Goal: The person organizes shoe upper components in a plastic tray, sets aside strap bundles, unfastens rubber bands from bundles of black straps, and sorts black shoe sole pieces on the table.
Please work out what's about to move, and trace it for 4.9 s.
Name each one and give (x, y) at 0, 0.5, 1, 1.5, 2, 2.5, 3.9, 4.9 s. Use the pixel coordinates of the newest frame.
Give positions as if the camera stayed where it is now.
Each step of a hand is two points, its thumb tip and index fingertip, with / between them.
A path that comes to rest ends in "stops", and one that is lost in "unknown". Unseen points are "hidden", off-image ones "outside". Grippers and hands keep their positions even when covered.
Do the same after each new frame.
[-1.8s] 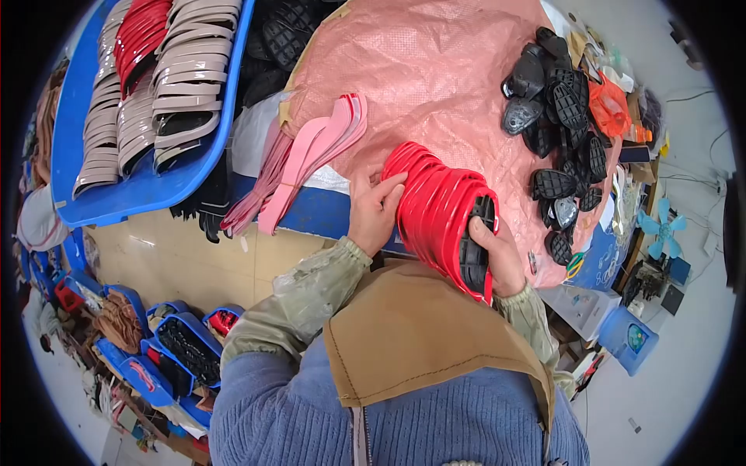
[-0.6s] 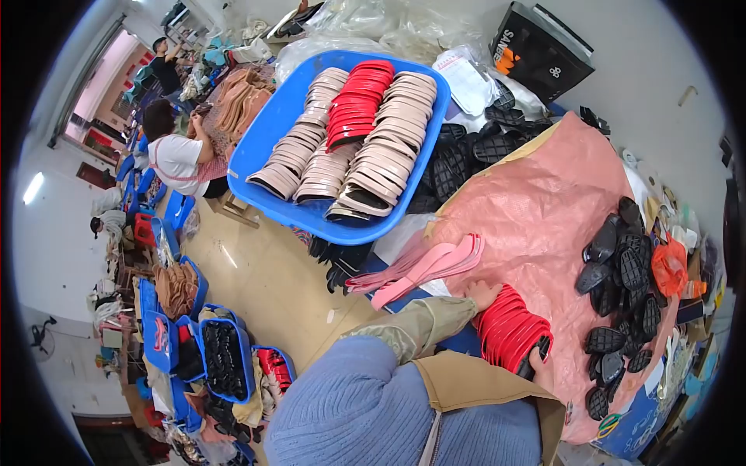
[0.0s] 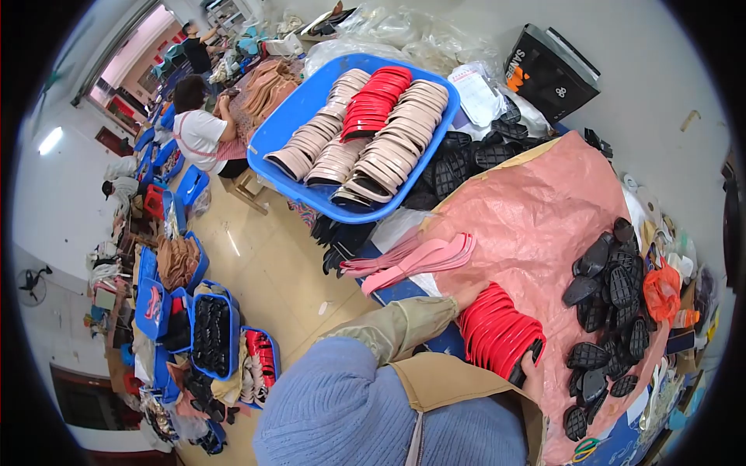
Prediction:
large stack of red shoe uppers: (500, 333) (397, 221) (310, 151) (324, 156) (323, 158) (324, 157) (322, 150) (310, 142)
left hand: (486, 281)/(484, 283) (389, 135)/(388, 143) (334, 103)/(337, 112) (352, 112)/(354, 118) (351, 117)/(353, 117) (352, 116)/(356, 116) (340, 104)/(345, 95) (303, 136)/(312, 140)
right hand: (526, 353)/(522, 344) (404, 283)/(417, 252) (294, 163)/(325, 151) (309, 169)/(334, 164) (307, 176)/(322, 167) (309, 178)/(324, 168) (315, 164)/(321, 160) (306, 168)/(321, 127)

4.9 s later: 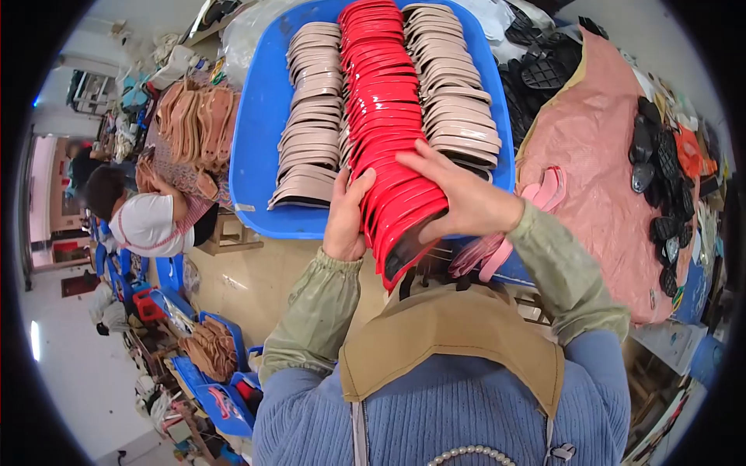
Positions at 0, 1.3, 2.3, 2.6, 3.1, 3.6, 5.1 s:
large stack of red shoe uppers: (392, 181) (393, 178) (388, 161) (385, 159) (384, 163) (393, 169) (391, 156)
small stack of red shoe uppers: hidden hidden (477, 225) (462, 230) (467, 201) (457, 193) (468, 160)
left hand: (370, 177)/(366, 169) (366, 163)/(363, 162) (367, 176)/(342, 161) (355, 170)/(348, 157) (350, 165)/(365, 166) (365, 171)/(368, 167) (358, 166)/(369, 166)
right hand: (427, 232)/(411, 149) (420, 238)/(413, 168) (502, 244)/(473, 182) (495, 228)/(450, 213) (479, 216)/(473, 163) (467, 211)/(478, 160) (400, 212)/(391, 169)

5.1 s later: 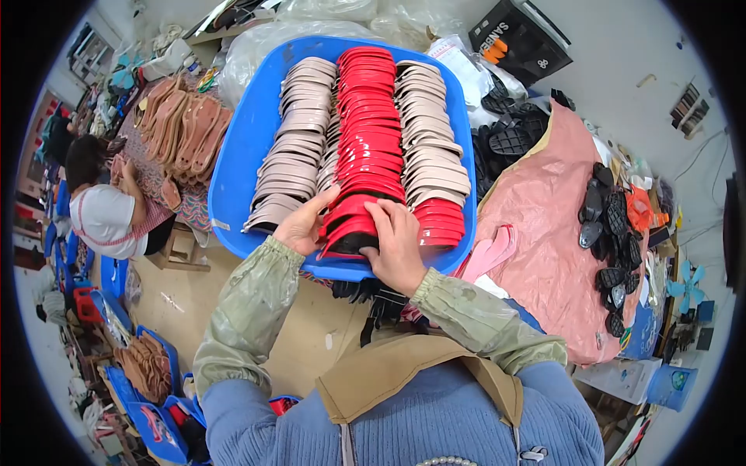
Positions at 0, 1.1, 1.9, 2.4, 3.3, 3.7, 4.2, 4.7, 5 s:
large stack of red shoe uppers: (366, 192) (363, 182) (366, 180) (366, 180) (366, 180) (366, 180) (366, 180) (368, 184) (369, 167)
small stack of red shoe uppers: hidden (419, 245) (431, 234) (424, 238) (423, 248) (415, 268) stops
left hand: (336, 196)/(345, 198) (340, 196)/(339, 198) (428, 248)/(441, 198) (417, 252)/(422, 209) (413, 261)/(410, 226) (323, 247)/(309, 210) (336, 228)/(330, 197) (333, 225)/(331, 202) (333, 212)/(333, 202)
right hand: (371, 245)/(370, 203) (437, 257)/(427, 218) (447, 245)/(448, 213) (442, 218)/(441, 194) (431, 228)/(429, 207) (377, 216)/(367, 178) (377, 226)/(362, 184) (378, 230)/(363, 193) (364, 258)/(344, 225)

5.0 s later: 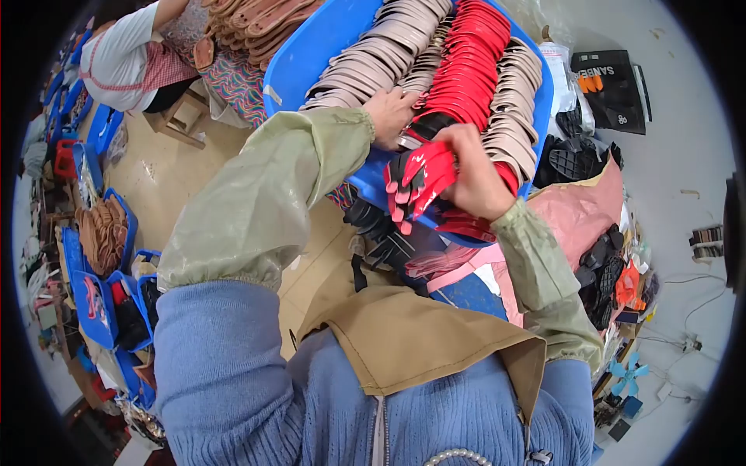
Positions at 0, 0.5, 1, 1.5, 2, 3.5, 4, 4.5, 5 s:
small stack of red shoe uppers: (422, 178) (393, 158) (392, 157) (396, 161) (379, 147) (399, 149) stops
small white paper label: hidden hidden hidden hidden hidden (438, 131) (489, 165) (531, 199) (526, 285)
left hand: (400, 123)/(404, 114) (401, 122)/(404, 106) (387, 127)/(400, 106) (372, 135)/(403, 108) (373, 127)/(400, 103) (365, 157)/(396, 109) (326, 111)/(340, 59) (324, 113)/(352, 59) (393, 189)/(393, 164)
right hand: (433, 182)/(437, 138) (408, 173)/(416, 136) (410, 177)/(420, 141) (410, 180)/(423, 146) (403, 157)/(409, 137) (463, 150)/(464, 140) (500, 179)/(503, 171) (527, 195)/(531, 186) (538, 284)/(533, 277)

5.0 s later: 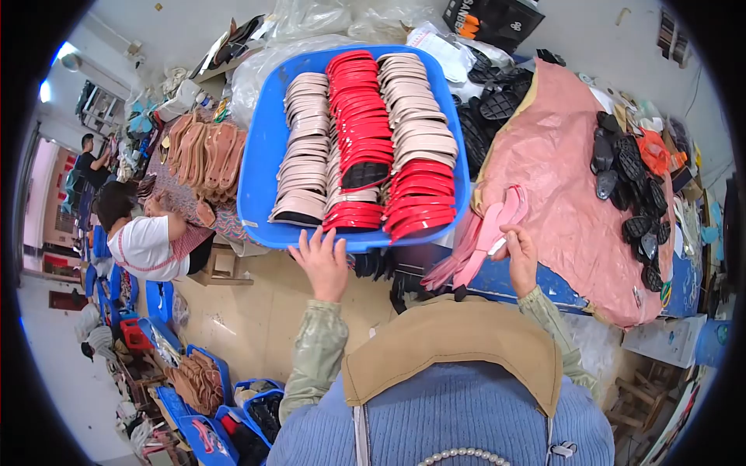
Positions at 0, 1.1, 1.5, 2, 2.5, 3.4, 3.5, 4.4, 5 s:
bundle of pink straps: (479, 241) (494, 228) (484, 232) (476, 234) (499, 233) (503, 279) (484, 310) (319, 357) (336, 255)
small white paper label: (498, 246) (558, 269) (562, 278) hidden hidden hidden hidden hidden hidden
left hand: (339, 245)/(331, 230) (488, 261)/(482, 252) (489, 253)/(483, 243) (469, 250)/(459, 239) (491, 247)/(485, 243) (510, 291)/(511, 280) (490, 320)/(493, 307) (317, 353)/(317, 342) (341, 259)/(346, 257)
right hand: (509, 238)/(500, 235) (555, 271)/(552, 269) (561, 272)/(558, 269) (556, 274)/(552, 270) (568, 273)/(564, 269) (549, 279)/(540, 281) (540, 288)/(532, 289) (455, 310)/(456, 309) (447, 313)/(447, 314)

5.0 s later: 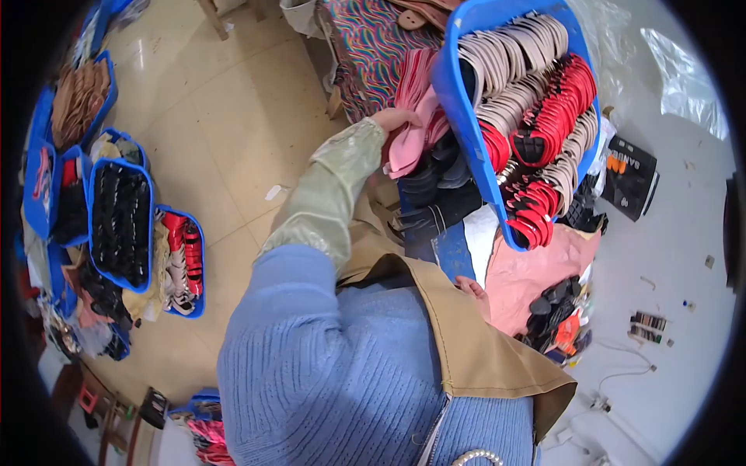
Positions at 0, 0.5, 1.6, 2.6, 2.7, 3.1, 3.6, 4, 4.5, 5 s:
bundle of pink straps: (414, 116) (398, 95) (425, 96) (422, 96) (419, 96) (408, 80) (392, 90) stops
small white paper label: hidden hidden hidden hidden hidden hidden (447, 222) (524, 292) hidden hidden
left hand: (416, 127)/(413, 127) (413, 99)/(407, 95) (405, 106)/(396, 99) (403, 101)/(396, 95) (405, 102)/(397, 96) (402, 94)/(380, 75) (402, 107)/(370, 79) (348, 220)/(339, 207) (342, 288)/(331, 279) (321, 249)/(315, 240)
right hand: (463, 281)/(457, 280) (463, 276)/(456, 273) (447, 263)/(440, 263) (446, 261)/(440, 259) (446, 260)/(439, 258) (446, 258)/(440, 255) (474, 233)/(463, 220) (533, 254)/(515, 250) (542, 256)/(529, 253) (532, 251)/(520, 250)

